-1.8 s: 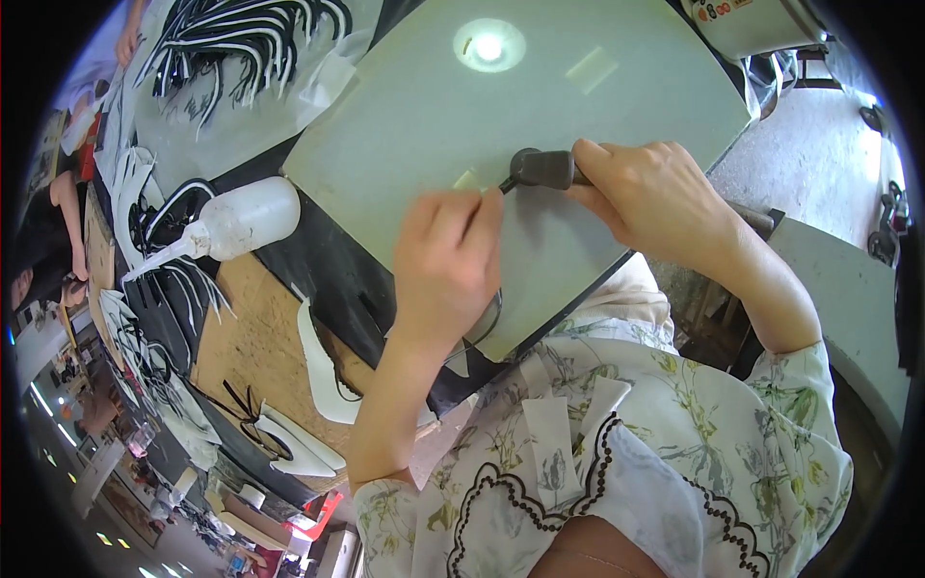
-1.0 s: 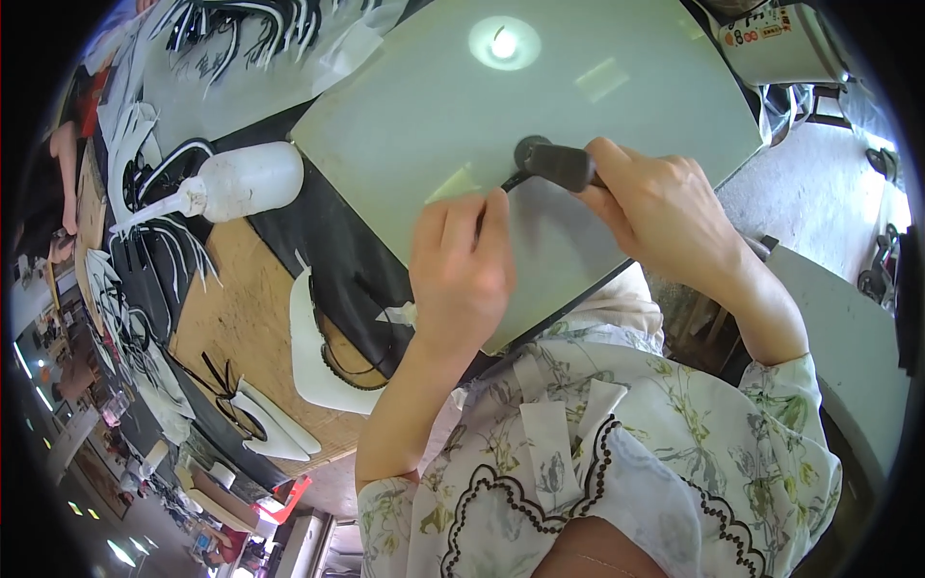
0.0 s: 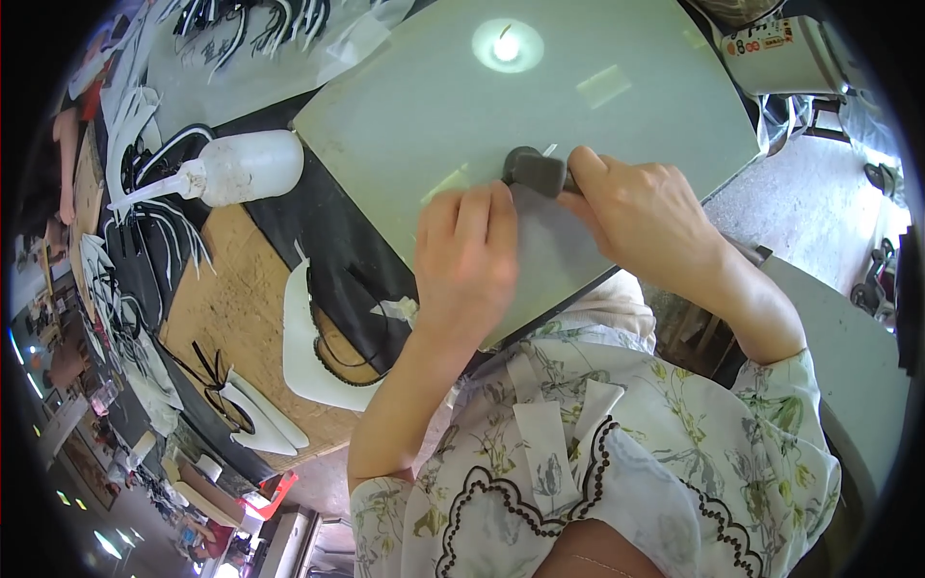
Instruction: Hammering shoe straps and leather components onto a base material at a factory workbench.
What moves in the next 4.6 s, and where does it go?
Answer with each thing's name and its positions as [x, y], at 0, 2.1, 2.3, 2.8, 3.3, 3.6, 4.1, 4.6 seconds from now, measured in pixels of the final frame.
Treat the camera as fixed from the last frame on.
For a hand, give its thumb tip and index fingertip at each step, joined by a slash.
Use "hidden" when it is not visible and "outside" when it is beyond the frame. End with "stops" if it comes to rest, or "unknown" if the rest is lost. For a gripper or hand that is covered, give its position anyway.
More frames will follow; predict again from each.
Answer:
hammer with wooden handle: [564, 178] [569, 143] [533, 158] [548, 160] [560, 164] [535, 190] [525, 183] [528, 195]
black shoe strap with white tip: [509, 182] [500, 183] [497, 186] [492, 195] [490, 196] [487, 203] [484, 207] [483, 218]
left hand: [493, 226]/[495, 190] [483, 225]/[486, 202] [483, 224]/[486, 202] [483, 231]/[482, 212] [488, 240]/[484, 213] [487, 230]/[484, 209] [488, 252]/[479, 222] [488, 255]/[479, 229]
right hand: [563, 193]/[604, 185] [547, 178]/[586, 165] [538, 184]/[569, 165] [543, 185]/[576, 167] [537, 192]/[573, 170] [540, 199]/[574, 178] [530, 202]/[566, 174] [531, 203]/[563, 175]

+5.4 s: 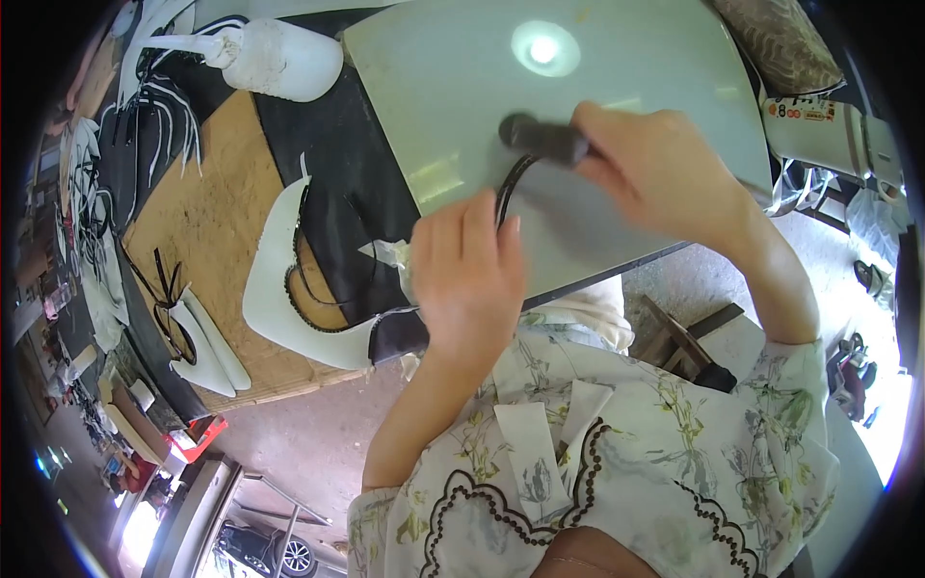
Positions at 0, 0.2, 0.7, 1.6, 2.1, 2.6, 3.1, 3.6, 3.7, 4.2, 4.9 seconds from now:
hammer with wooden handle: [575, 144] [602, 101] [603, 117] [635, 176] [621, 174] [634, 174] [719, 155] [599, 80] [603, 92] stops
black shoe strap with white tip: [510, 179] [521, 168] [512, 210] [566, 176] [565, 175] [568, 176] [603, 145] [635, 102] [630, 109] [664, 151] [658, 213]
white leather shoe upper with black lining: [266, 303] [266, 303] [266, 303] [266, 303] [266, 303] [266, 303] [266, 303] [266, 303] [266, 303] [266, 303] [288, 258]
left hand: [502, 229]/[495, 205] [505, 236]/[492, 218] [476, 251]/[463, 211] [547, 193]/[553, 172] [541, 194]/[556, 179] [549, 193]/[552, 178] [551, 158]/[541, 161] [561, 137]/[549, 141] [564, 145]/[553, 149] [577, 165]/[595, 163] [556, 234]/[577, 220]
right hand: [574, 172]/[603, 149] [591, 144]/[608, 116] [580, 166]/[574, 130] [627, 194]/[658, 190] [622, 192]/[657, 194] [626, 194]/[659, 196] [678, 154]/[677, 160] [603, 103]/[616, 80] [609, 130]/[602, 115] [624, 183]/[608, 183] [615, 229]/[615, 225]

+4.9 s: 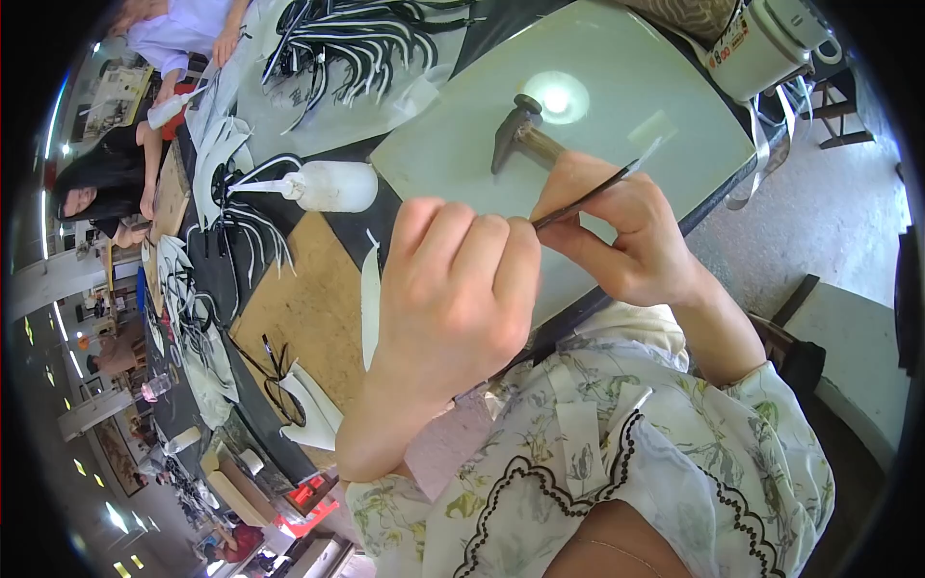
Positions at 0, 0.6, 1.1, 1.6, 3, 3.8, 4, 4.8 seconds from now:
hammer with wooden handle: [541, 144] [541, 144] [541, 144] [541, 144] [549, 124] [583, 198] [571, 172] [553, 206]
black shoe strap with white tip: [569, 208] [562, 205] [546, 196] [541, 215] [546, 210] [534, 220] [543, 210] [526, 230]
white leather shoe upper with black lining: [371, 318] [374, 316] [375, 352] [364, 356] stops
left hand: [507, 249]/[508, 235] [516, 239]/[511, 236] [515, 227]/[513, 220] [516, 250]/[526, 223] [518, 255]/[518, 227] [520, 258]/[522, 234] [513, 255]/[519, 235] [510, 260]/[514, 243]
right hand: [545, 231]/[542, 229] [542, 240]/[542, 237] [553, 221]/[547, 235] [592, 230]/[553, 207] [599, 147]/[587, 122] [609, 220]/[630, 202] [591, 202]/[620, 185] [576, 225]/[604, 208]

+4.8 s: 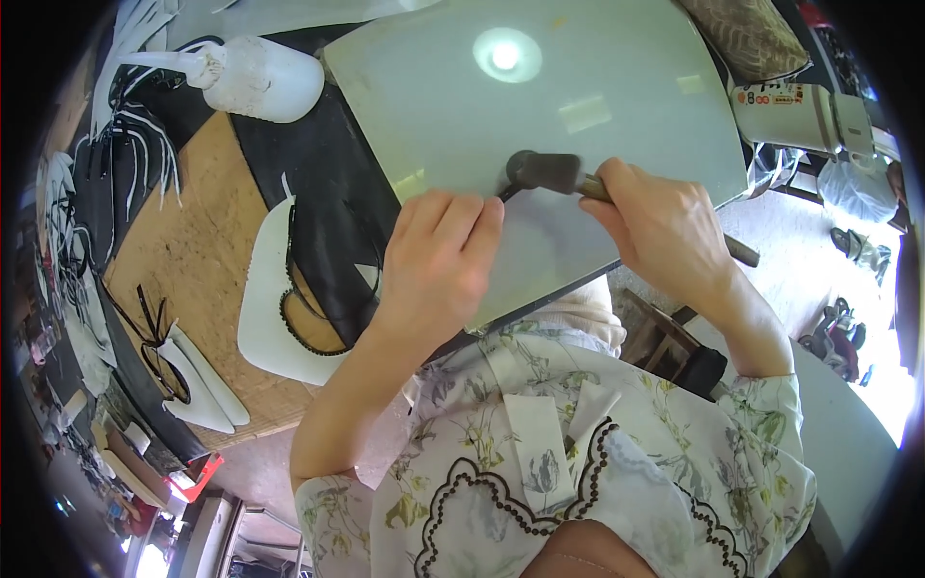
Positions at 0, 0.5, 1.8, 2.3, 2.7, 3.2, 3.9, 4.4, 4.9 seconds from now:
hammer with wooden handle: [581, 181] [562, 200] [597, 148] [609, 143] [609, 157] [583, 170] [603, 156] [568, 176] [563, 182]
black shoe strap with white tip: [510, 192] [536, 172] [528, 164] [532, 162] [526, 166] [569, 139] [522, 169] [557, 144] [549, 148]
white leather shoe upper with black lining: [262, 332] [262, 332] [284, 317] stops
left hand: [478, 223]/[493, 204] [469, 235]/[484, 216] [499, 187]/[513, 172] [489, 192]/[514, 171] [485, 195]/[512, 174] [490, 200]/[511, 175] [483, 205]/[504, 181] [477, 213]/[496, 188] [469, 221]/[488, 198]
right hand: [582, 206]/[622, 199] [568, 214]/[607, 203] [612, 172]/[639, 170] [610, 177]/[645, 170] [605, 182]/[640, 175] [598, 187]/[634, 181] [592, 188]/[626, 178] [587, 196]/[621, 185] [578, 197]/[611, 186]

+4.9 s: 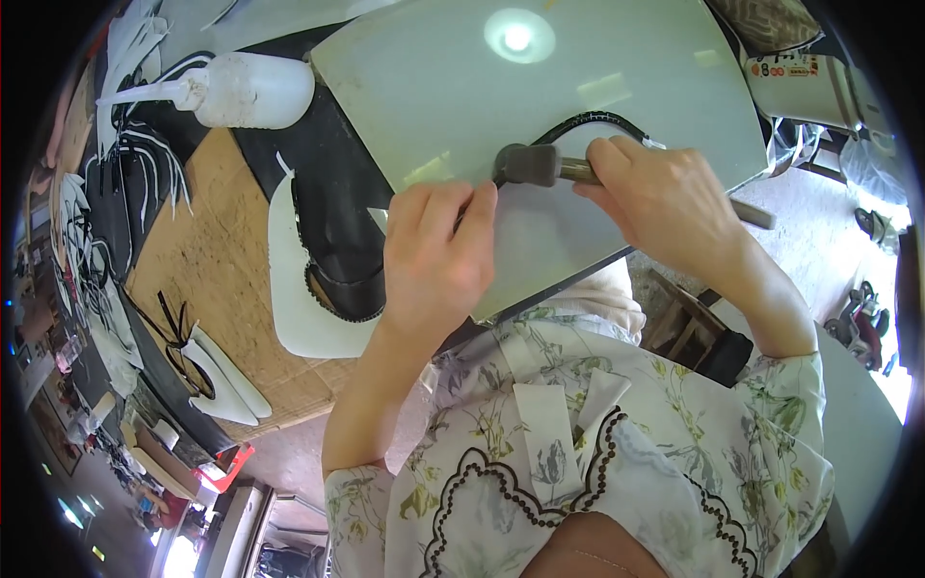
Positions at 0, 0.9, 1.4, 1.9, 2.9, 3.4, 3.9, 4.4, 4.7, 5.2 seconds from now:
hammer with wooden handle: [567, 169] [634, 50] [608, 139] [575, 178] [519, 211] [639, 81] [603, 80] [604, 77] [601, 78] [625, 74]
black shoe strap with white tip: [551, 134] [538, 146] [509, 172] [545, 140] [514, 164] [522, 158] [545, 136] stops
left hand: [474, 214]/[490, 190] [473, 210]/[480, 200] [466, 221]/[476, 208] [466, 234]/[474, 211] [445, 249]/[447, 238] [442, 257]/[429, 244] [502, 189]/[505, 169] [504, 182]/[516, 166] [493, 167]/[506, 157] [497, 196]/[507, 174]
right hand: [583, 185]/[617, 172] [637, 74]/[660, 79] [596, 180]/[632, 171] [567, 205]/[603, 185] [537, 231]/[573, 208] [615, 130]/[640, 122] [616, 124]/[635, 106] [616, 123]/[632, 101] [614, 123]/[631, 103] [619, 103]/[648, 100]

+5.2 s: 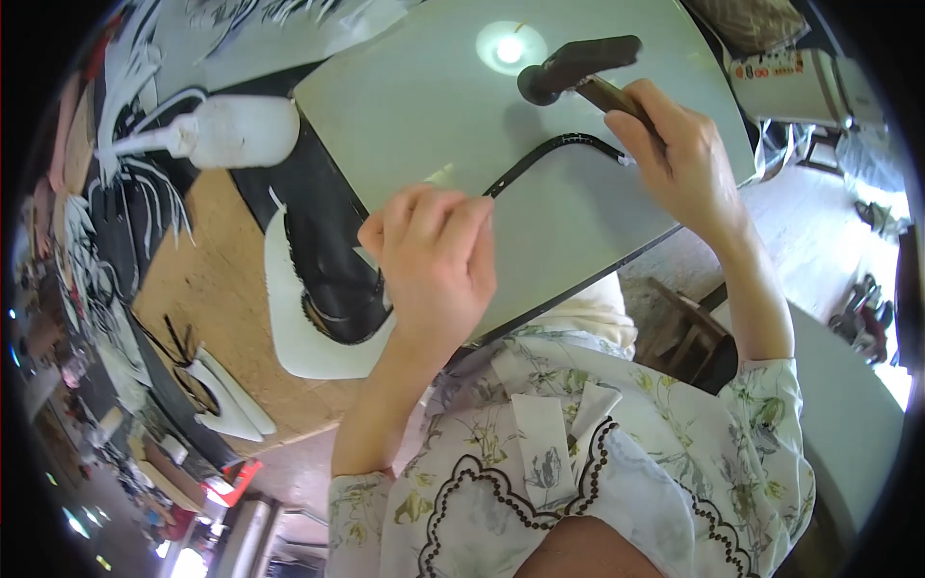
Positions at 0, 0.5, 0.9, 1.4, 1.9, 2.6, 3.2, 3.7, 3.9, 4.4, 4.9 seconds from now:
hammer with wooden handle: [603, 94] [548, 151] [551, 145] [566, 118] [568, 174] [586, 112] [570, 139] [554, 152] [562, 124] [556, 145] [551, 173]
black shoe strap with white tip: [526, 162] [496, 196] [502, 189] [519, 174] [490, 203] [495, 206] [503, 162] [552, 94] [511, 154] [549, 95] [535, 115]
white leather shoe upper with black lining: [292, 338] [294, 340] [294, 340] [294, 340] [294, 340] [296, 343] [331, 304] stops
left hand: [479, 223]/[487, 202] [487, 236]/[494, 212] [487, 232]/[497, 211] [482, 228]/[496, 208] [470, 238]/[482, 220] [435, 265]/[428, 259] [478, 207]/[477, 189] [477, 220]/[481, 201] stops
right hand: [596, 125]/[628, 119] [557, 160]/[576, 121] [558, 160]/[576, 117] [556, 145]/[585, 108] [566, 191]/[598, 156] [609, 147]/[627, 135] [596, 157]/[626, 147] [564, 176]/[603, 161] [564, 168]/[608, 156] [566, 173]/[604, 161] [578, 197]/[609, 182]

